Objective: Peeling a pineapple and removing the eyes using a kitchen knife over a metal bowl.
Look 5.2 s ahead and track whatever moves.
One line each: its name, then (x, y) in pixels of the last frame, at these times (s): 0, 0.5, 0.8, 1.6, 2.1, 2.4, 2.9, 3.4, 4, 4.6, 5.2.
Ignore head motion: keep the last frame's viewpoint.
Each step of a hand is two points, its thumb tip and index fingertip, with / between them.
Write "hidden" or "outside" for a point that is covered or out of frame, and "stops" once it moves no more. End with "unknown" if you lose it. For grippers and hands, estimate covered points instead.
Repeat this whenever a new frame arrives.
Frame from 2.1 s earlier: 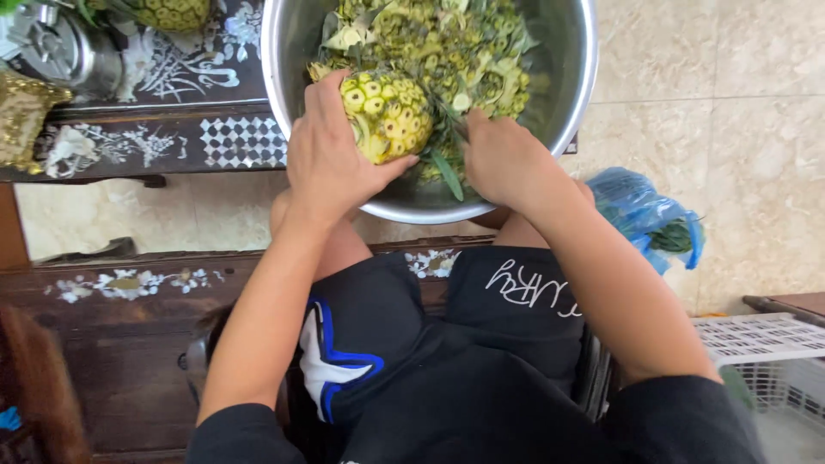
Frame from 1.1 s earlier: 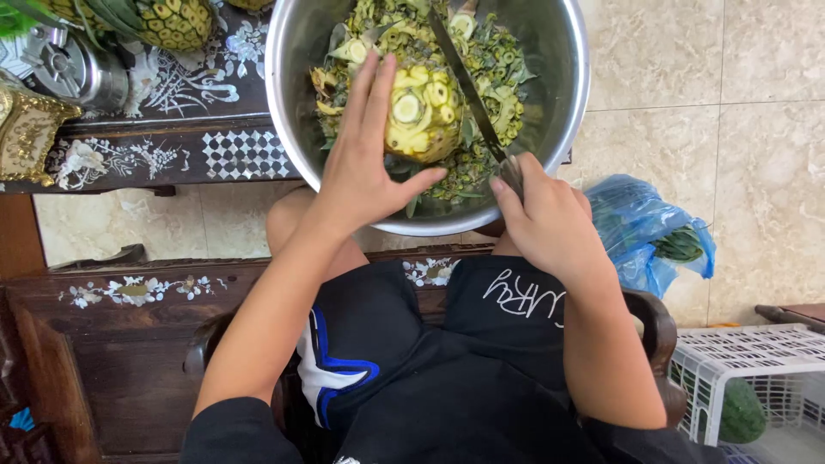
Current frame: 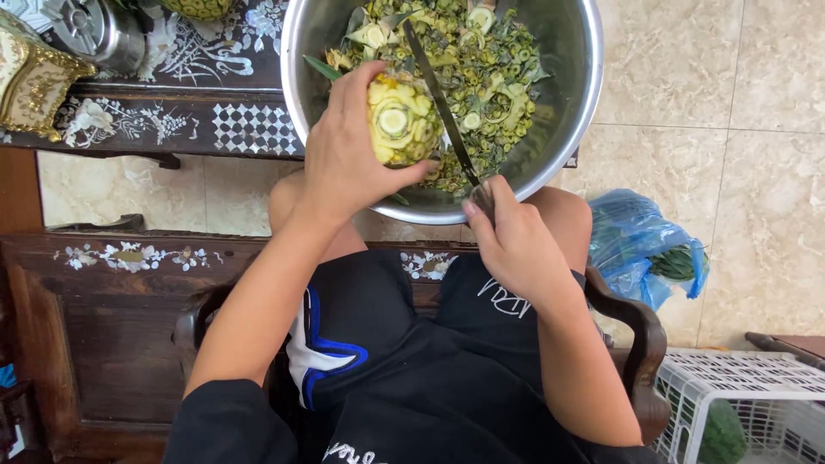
partly peeled pineapple: (397, 119) (382, 116) (387, 122) (369, 114) (370, 119) (365, 121) (361, 119) (369, 118) (385, 116) (389, 122) (379, 114)
kitchen knife: (447, 122) (432, 131) (424, 116) (415, 128) (394, 110) (408, 109) (414, 120) (457, 100) (432, 137) (415, 93) (424, 98)
left hand: (429, 164)/(378, 65) (414, 159)/(359, 52) (417, 161)/(364, 67) (403, 156)/(330, 65) (400, 154)/(338, 72) (400, 155)/(334, 74) (396, 153)/(328, 74) (408, 167)/(326, 49) (419, 163)/(360, 59) (425, 159)/(359, 73) (413, 151)/(347, 73)
right hand: (470, 204)/(483, 198) (464, 212)/(477, 204) (455, 194)/(471, 183) (454, 200)/(471, 187) (439, 180)/(456, 162) (439, 173)/(455, 159) (453, 175)/(465, 159) (479, 176)/(498, 162) (452, 201)/(469, 187) (448, 172)/(466, 160) (455, 166)/(472, 150)

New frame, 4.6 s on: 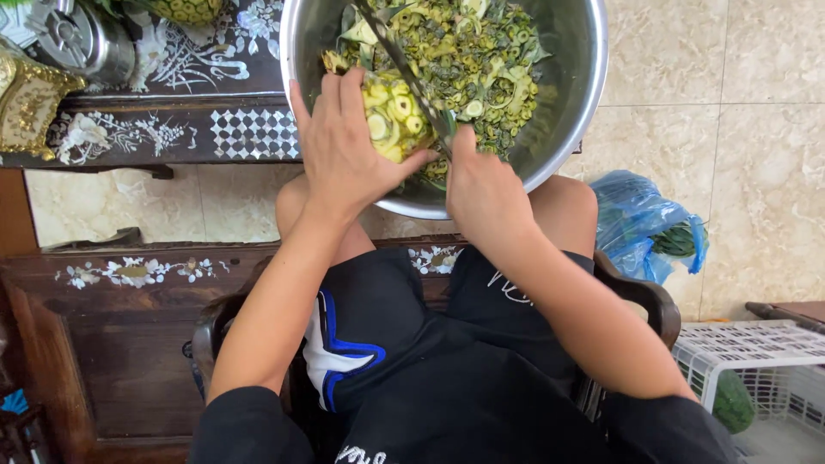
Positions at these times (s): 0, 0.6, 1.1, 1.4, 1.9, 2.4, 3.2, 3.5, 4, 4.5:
partly peeled pineapple: (392, 119) (381, 111) (384, 113) (380, 110) (381, 110) (406, 136) (405, 126) (393, 116) (395, 122) (381, 115)
kitchen knife: (415, 88) (423, 92) (444, 110) (410, 85) (446, 89) (515, 152) (466, 155) (442, 142) (427, 116) (427, 119)
left hand: (430, 154)/(360, 70) (417, 147)/(347, 72) (415, 145)/(344, 71) (416, 140)/(343, 70) (414, 143)/(342, 68) (401, 194)/(432, 94) (434, 179)/(398, 70) (432, 161)/(372, 64) (427, 157)/(371, 73) (415, 151)/(349, 69)
right hand: (453, 165)/(470, 152) (458, 159)/(474, 142) (464, 164)/(479, 152) (444, 146)/(461, 132) (476, 140)/(487, 126) (535, 225)/(542, 222) (491, 229)/(498, 216) (465, 223)/(479, 213) (460, 197)/(479, 180) (463, 190)/(481, 171)

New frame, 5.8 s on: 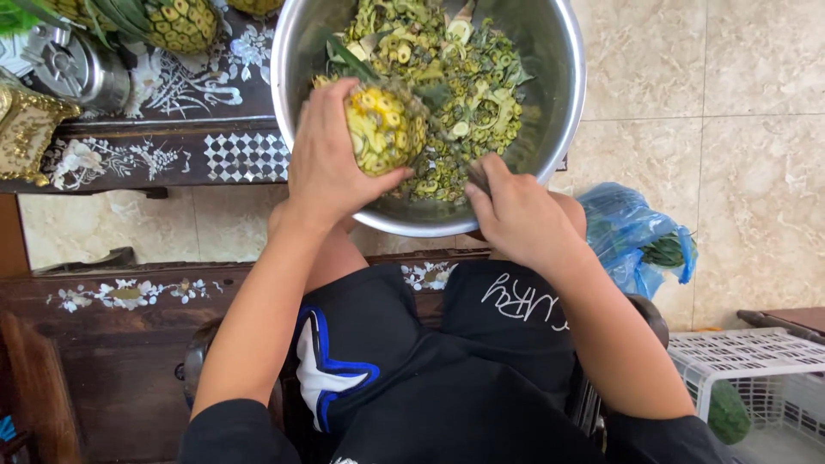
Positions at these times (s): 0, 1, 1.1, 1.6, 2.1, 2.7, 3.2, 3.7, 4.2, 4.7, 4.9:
partly peeled pineapple: (379, 126) (368, 127) (370, 129) (370, 124) (374, 125) (373, 123) (372, 124) (374, 122) (371, 126) (376, 142) (393, 142)
kitchen knife: (447, 139) (398, 103) (403, 105) (454, 123) (405, 112) (445, 110) (415, 117) (422, 98) (398, 153) (481, 141) (499, 159)
left hand: (406, 169)/(353, 80) (406, 164)/(342, 85) (406, 164)/(339, 85) (406, 160)/(336, 83) (408, 161)/(339, 82) (410, 156)/(338, 82) (409, 154)/(337, 87) (407, 152)/(334, 87) (404, 157)/(332, 89) (400, 184)/(372, 91) (379, 189)/(421, 116)
right hand: (470, 188)/(481, 175) (441, 153)/(454, 137) (451, 157)/(465, 143) (479, 167)/(495, 153) (441, 164)/(457, 152) (474, 163)/(488, 151) (444, 182)/(458, 175) (433, 159)/(447, 140) (429, 212)/(442, 194) (496, 224)/(508, 214) (515, 234)/(525, 228)

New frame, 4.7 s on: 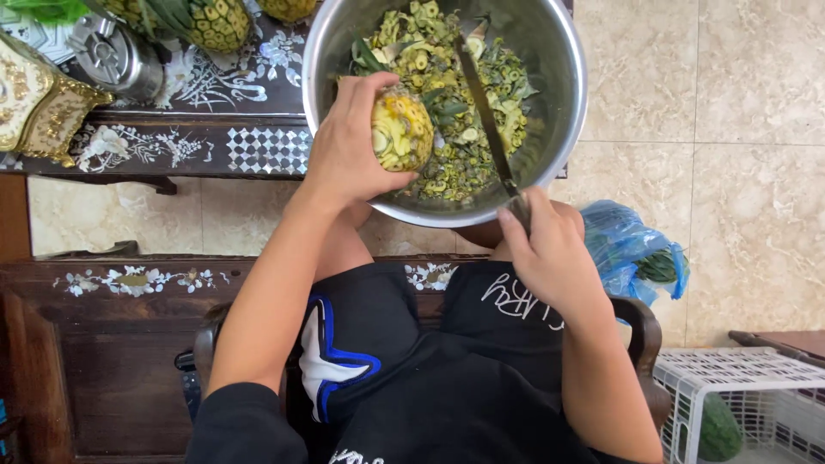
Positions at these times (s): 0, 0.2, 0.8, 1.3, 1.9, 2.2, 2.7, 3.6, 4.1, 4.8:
partly peeled pineapple: (393, 130) (408, 133) (410, 107) (413, 114) (396, 127) (401, 125) (397, 124) (389, 127) stops
kitchen knife: (491, 133) (507, 152) (499, 154) (501, 171) (504, 172) (458, 142) (424, 122) (434, 134) (453, 130) (426, 123)
left hand: (413, 173)/(393, 82) (391, 178)/(436, 109) (442, 127)/(396, 54) (443, 142)/(397, 63) (418, 162)/(394, 73) (428, 165)/(387, 76) (429, 159)/(382, 81) (421, 155)/(367, 86) (414, 164)/(375, 78) (417, 153)/(364, 79)
right hand: (503, 211)/(514, 203) (520, 222)/(529, 218) (511, 229)/(519, 223) (522, 217)/(518, 217) (512, 239)/(515, 229) (480, 218)/(489, 202) (450, 199)/(466, 187) (455, 192)/(472, 180) (471, 189)/(483, 180) (450, 185)/(466, 175)

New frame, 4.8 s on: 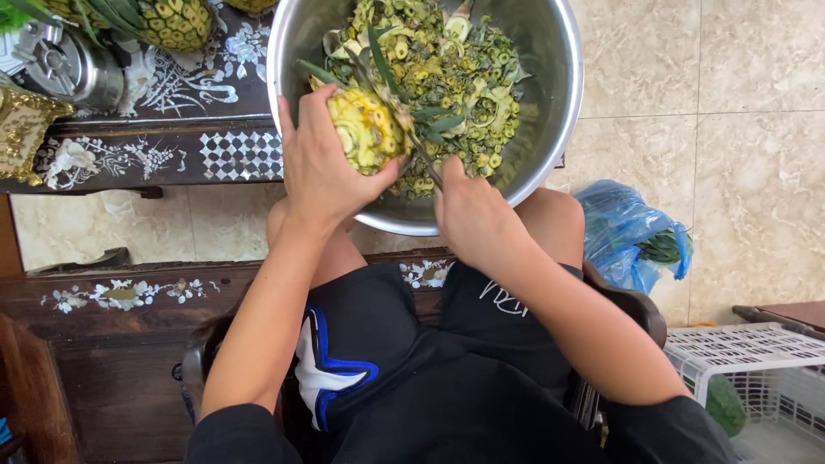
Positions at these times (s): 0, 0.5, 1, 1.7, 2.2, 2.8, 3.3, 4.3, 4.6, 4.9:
partly peeled pineapple: (365, 129) (362, 128) (370, 140) (379, 136) (374, 133) (370, 129) (380, 142) (379, 135) (388, 142) (409, 132)
kitchen knife: (406, 126) (404, 124) (422, 110) (401, 113) (423, 136) (435, 160) (424, 156) (426, 124) (473, 106) (510, 159)
left hand: (398, 159)/(333, 85) (395, 158)/(329, 84) (390, 188)/(352, 92) (395, 180)/(359, 92) (390, 174)/(351, 86) (393, 168)/(337, 91) (400, 193)/(361, 81) (410, 170)/(345, 90) (409, 185)/(369, 93) (362, 167)/(443, 96)
right hand: (435, 190)/(452, 179) (437, 179)/(451, 169) (452, 166)/(465, 155) (431, 171)/(448, 163) (448, 185)/(465, 169) (451, 206)/(465, 196) (439, 210)/(453, 202) (450, 171)/(463, 158) (494, 179)/(505, 165) (524, 224)/(535, 226)

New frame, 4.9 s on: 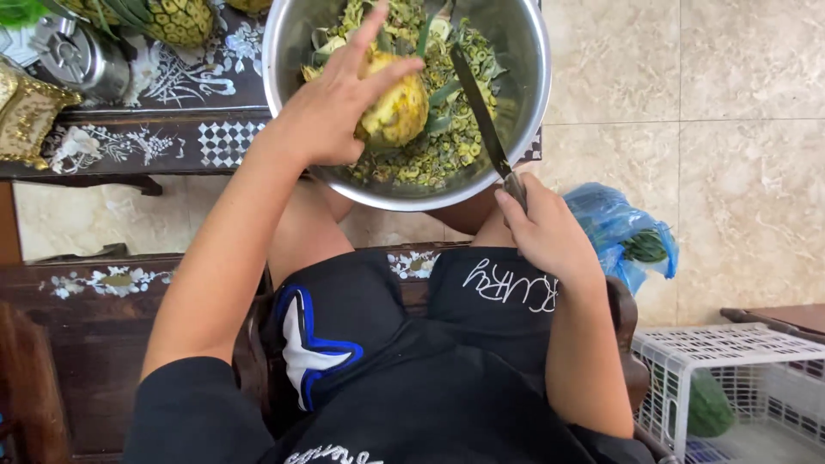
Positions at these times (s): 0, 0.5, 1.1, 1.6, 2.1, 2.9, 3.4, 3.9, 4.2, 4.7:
kitchen knife: (486, 129) (491, 131) (489, 142) (473, 143) (439, 121) (426, 117) (425, 106) (421, 93) (440, 109) (406, 98)
left hand: (347, 139)/(419, 65) (416, 122)/(360, 51) (420, 111)/(358, 39) (402, 117)/(376, 40) (421, 150)/(389, 45) (419, 129)/(346, 58) (415, 135)/(349, 65) (416, 153)/(345, 55) (414, 147)/(352, 62) (413, 145)/(350, 68)
right hand: (500, 190)/(512, 195) (504, 196)/(492, 203) (504, 217)/(525, 194) (493, 218)/(510, 195) (457, 200)/(469, 189) (449, 177)/(464, 164) (448, 161)/(463, 149) (450, 152)/(464, 137) (466, 151)/(479, 141) (441, 158)/(458, 144)

